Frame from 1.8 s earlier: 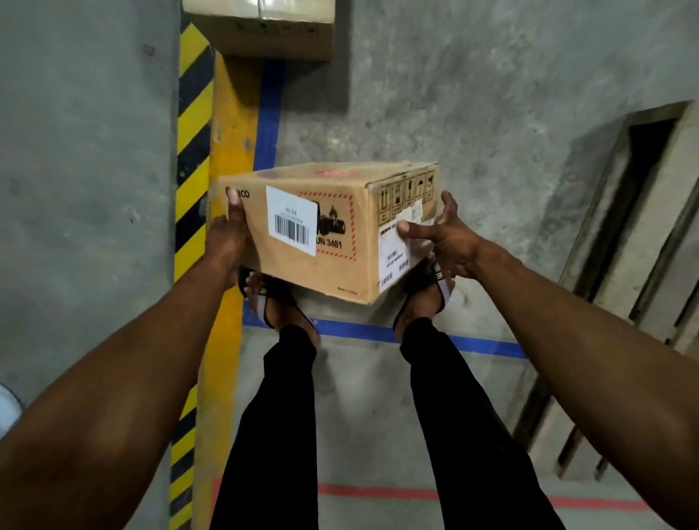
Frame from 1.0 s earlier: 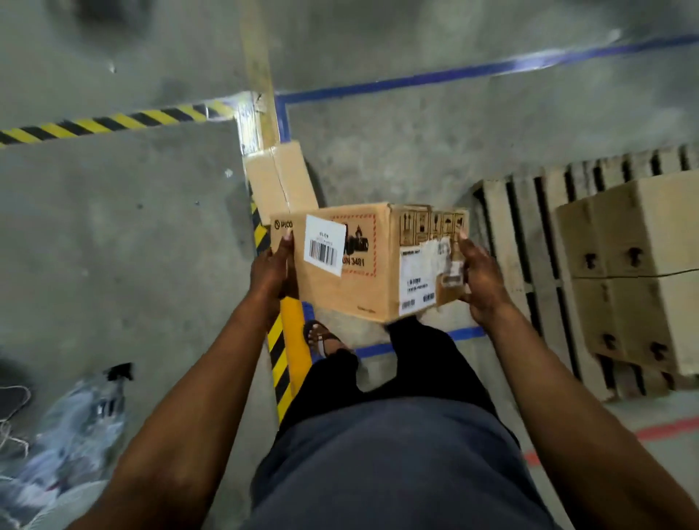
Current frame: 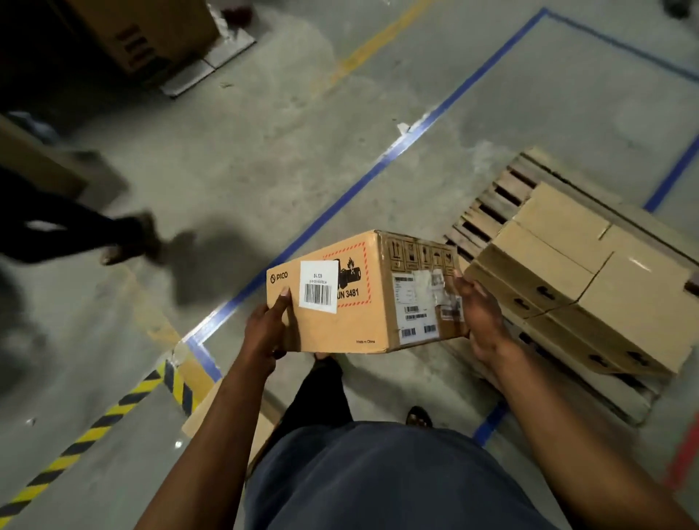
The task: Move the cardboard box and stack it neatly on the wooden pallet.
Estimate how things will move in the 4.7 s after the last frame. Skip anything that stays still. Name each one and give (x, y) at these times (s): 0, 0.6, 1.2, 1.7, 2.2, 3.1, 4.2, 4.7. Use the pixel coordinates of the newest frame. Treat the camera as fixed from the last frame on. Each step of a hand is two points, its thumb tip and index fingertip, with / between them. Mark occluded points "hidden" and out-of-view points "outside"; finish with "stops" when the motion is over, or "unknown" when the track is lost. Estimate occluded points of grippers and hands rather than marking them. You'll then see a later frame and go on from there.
cardboard box with red D sticker: (366, 293) (358, 156) (439, 42) outside outside (623, 129) (598, 188) (583, 182)
left hand: (286, 289)/(288, 305) (298, 136)/(294, 165) (391, 17)/(382, 37) outside outside (674, 120)/(677, 127) (601, 174)/(609, 184) (597, 177)/(603, 181)
right hand: (454, 271)/(442, 276) (419, 160)/(424, 167) (489, 56)/(489, 59) outside (595, 28)/(613, 16) (578, 126)/(577, 150) (552, 174)/(556, 193) (551, 178)/(556, 192)

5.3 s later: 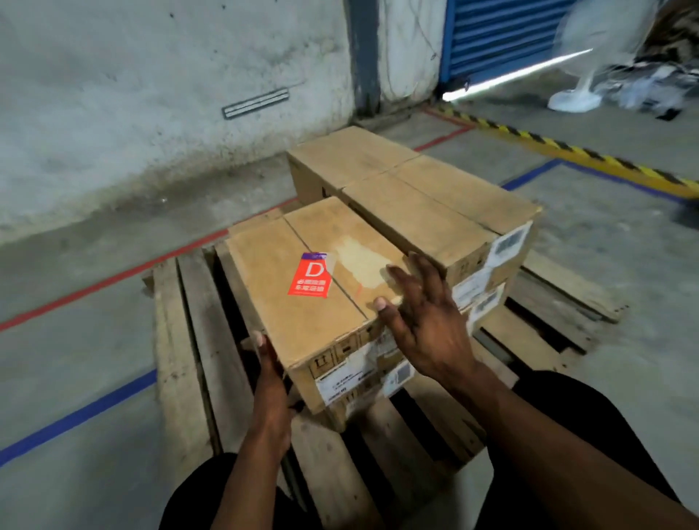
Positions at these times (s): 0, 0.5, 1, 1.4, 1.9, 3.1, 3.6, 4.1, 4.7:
cardboard box with red D sticker: (323, 295) (342, 298) (339, 299) (338, 296) (342, 304) (336, 300) (335, 300) (316, 294) (316, 294)
left hand: (254, 337)/(287, 331) (288, 337)/(306, 328) (272, 335)/(301, 321) (270, 332)/(300, 319) (277, 331)/(310, 315) (277, 334)/(306, 317) (226, 330)/(259, 328) (227, 304)/(276, 294) (224, 308)/(270, 297)
right hand: (384, 300)/(393, 267) (462, 302)/(468, 243) (451, 306)/(444, 256) (457, 304)/(443, 271) (464, 310)/(447, 269) (450, 310)/(441, 268) (429, 321)/(437, 263) (431, 325)/(415, 268) (424, 324)/(412, 266)

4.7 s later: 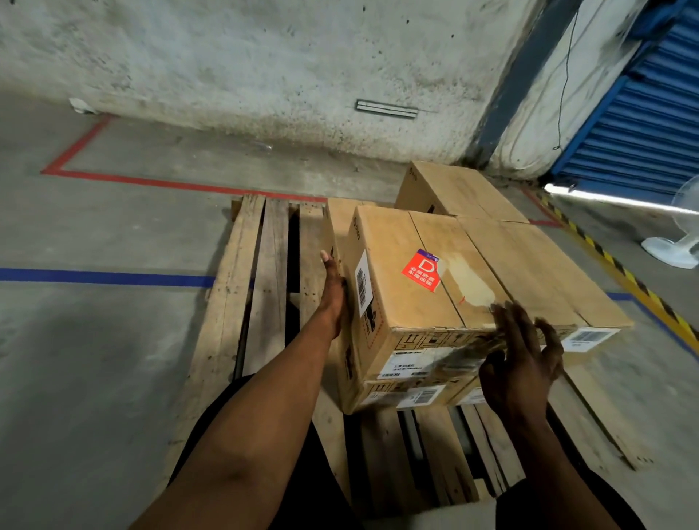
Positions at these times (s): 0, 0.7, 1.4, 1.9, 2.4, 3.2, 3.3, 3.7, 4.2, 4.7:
left hand: (331, 256)/(358, 269) (353, 268)/(356, 278) (370, 430)/(379, 444) unknown
right hand: (489, 359)/(502, 306) (486, 346)/(500, 358) (476, 517)/outside unknown

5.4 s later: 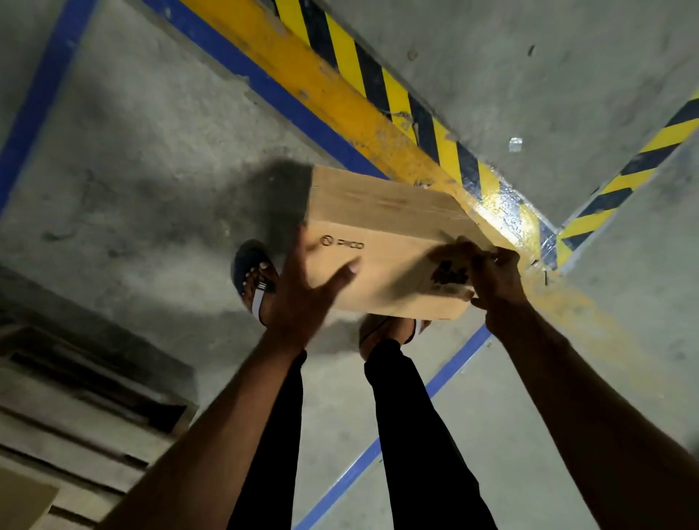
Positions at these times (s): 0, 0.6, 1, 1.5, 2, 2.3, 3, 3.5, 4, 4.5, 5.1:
plain-topped PICO cardboard box: (391, 246) (350, 230) (296, 235) (288, 260) outside outside hidden hidden hidden hidden outside
left hand: (372, 256)/(319, 227) (279, 185)/(237, 185) (228, 241)/(238, 258) (152, 266)/(194, 284) unknown
right hand: (459, 236)/(470, 252) (402, 230)/(448, 217) (307, 245)/(327, 225) (296, 216)/(321, 232) unknown

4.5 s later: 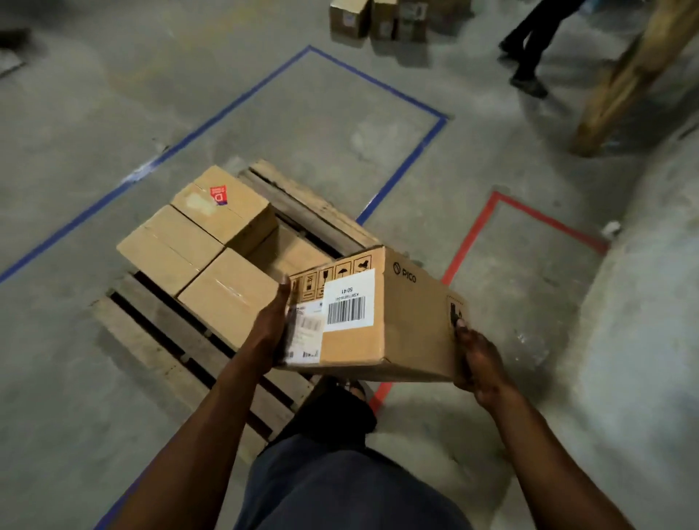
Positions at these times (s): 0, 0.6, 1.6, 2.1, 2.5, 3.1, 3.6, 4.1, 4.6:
plain-topped PICO cardboard box: (371, 317) (335, 208) (311, 229) (297, 245) (300, 247) (311, 254) (307, 257) (300, 258) (299, 258)
left hand: (289, 276)/(307, 307) (258, 186)/(288, 212) (311, 260)/(294, 268) (298, 264)/(273, 263) (314, 278)/(266, 277) (316, 280)/(272, 276) (314, 295)/(272, 277) (298, 298)/(270, 279) (295, 296)/(271, 279)
right hand: (458, 322)/(452, 335) (388, 179)/(384, 194) (314, 192)/(312, 199) (311, 241)/(303, 220) (310, 240)/(300, 219) (310, 242)/(303, 227) (330, 268)/(304, 248) (323, 270)/(298, 249) (321, 272)/(296, 249)

